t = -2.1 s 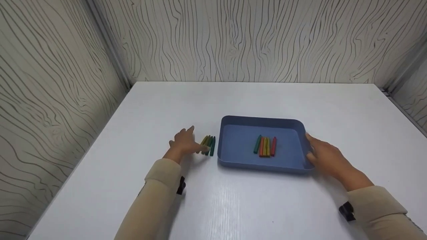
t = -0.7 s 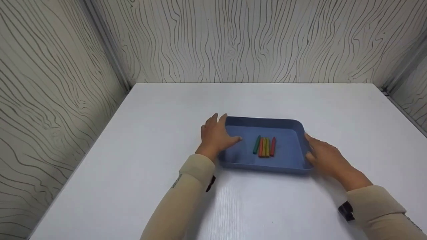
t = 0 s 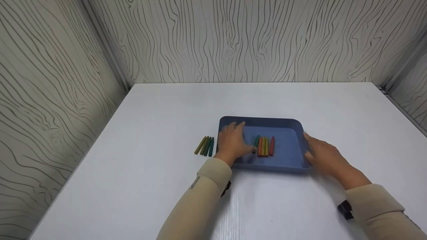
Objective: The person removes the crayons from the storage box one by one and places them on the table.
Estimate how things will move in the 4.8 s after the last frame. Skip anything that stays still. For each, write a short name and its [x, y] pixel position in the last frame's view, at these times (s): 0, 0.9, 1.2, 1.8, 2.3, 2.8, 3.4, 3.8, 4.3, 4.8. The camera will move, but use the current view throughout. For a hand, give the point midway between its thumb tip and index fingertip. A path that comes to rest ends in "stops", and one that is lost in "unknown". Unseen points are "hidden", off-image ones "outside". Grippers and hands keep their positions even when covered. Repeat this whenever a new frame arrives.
green crayon: [256, 143] [256, 143] [256, 144] [255, 143] [253, 140] [243, 129] [217, 125] [202, 133] [197, 139] [198, 142]
left hand: [254, 140] [261, 151] [261, 153] [255, 152] [252, 148] [243, 138] [217, 136] [203, 144] [198, 150] [198, 153]

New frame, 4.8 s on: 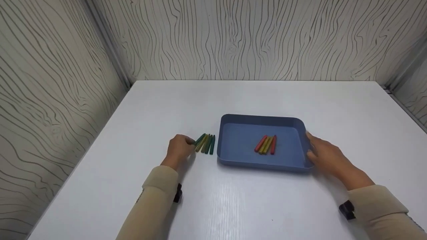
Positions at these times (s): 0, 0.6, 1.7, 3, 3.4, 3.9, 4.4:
left hand: [199, 151] [198, 147] [198, 136] [220, 124] [233, 126] [249, 131] [256, 136]

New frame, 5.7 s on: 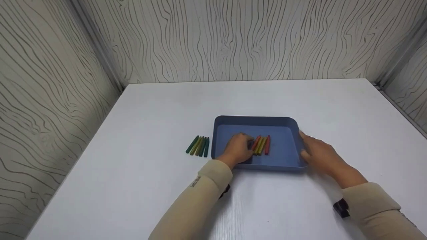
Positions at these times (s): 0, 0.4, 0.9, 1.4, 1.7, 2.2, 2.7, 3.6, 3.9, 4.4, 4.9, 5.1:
red crayon: [256, 143] [255, 143] [252, 142] [237, 128] [223, 125] [199, 130] [189, 138] [187, 142] stops
left hand: [258, 150] [258, 152] [256, 151] [240, 138] [225, 135] [202, 140] [193, 147] [191, 148] [194, 144] [194, 138] [209, 129] [216, 126]

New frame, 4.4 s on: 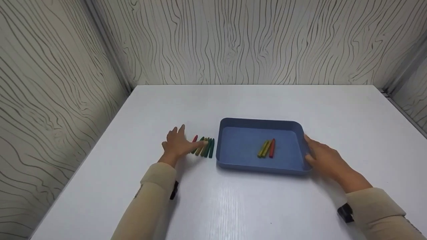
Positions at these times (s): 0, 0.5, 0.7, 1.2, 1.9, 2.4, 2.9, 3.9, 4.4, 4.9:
yellow crayon: [263, 148] [263, 148] [263, 148] [263, 148] [263, 148] [263, 148] [263, 148] [262, 148] [261, 146] [255, 141]
left hand: [200, 139] [214, 131] [222, 128] [240, 127] [256, 137] [261, 144] [265, 151] [264, 157] [261, 155] [254, 149]

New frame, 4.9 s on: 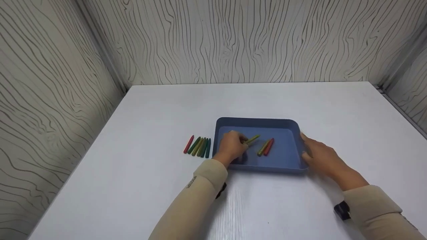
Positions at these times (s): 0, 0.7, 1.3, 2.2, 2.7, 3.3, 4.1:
yellow crayon: [252, 140] [216, 127] [192, 135] [185, 142] stops
left hand: [251, 148] [217, 137] [194, 145] [187, 151] [188, 152] [190, 139] [207, 125]

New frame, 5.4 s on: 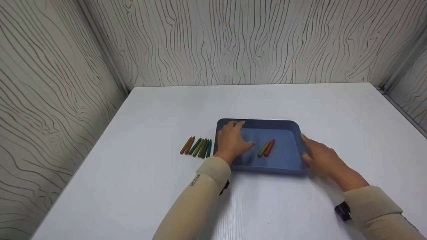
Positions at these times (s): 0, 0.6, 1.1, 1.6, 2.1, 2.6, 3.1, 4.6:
yellow crayon: [264, 149] [264, 149] [264, 149] [265, 148] [265, 147] [261, 145] [246, 131] [186, 136]
left hand: [253, 137] [261, 145] [266, 153] [268, 155] [266, 155] [262, 154] [247, 141] [191, 146]

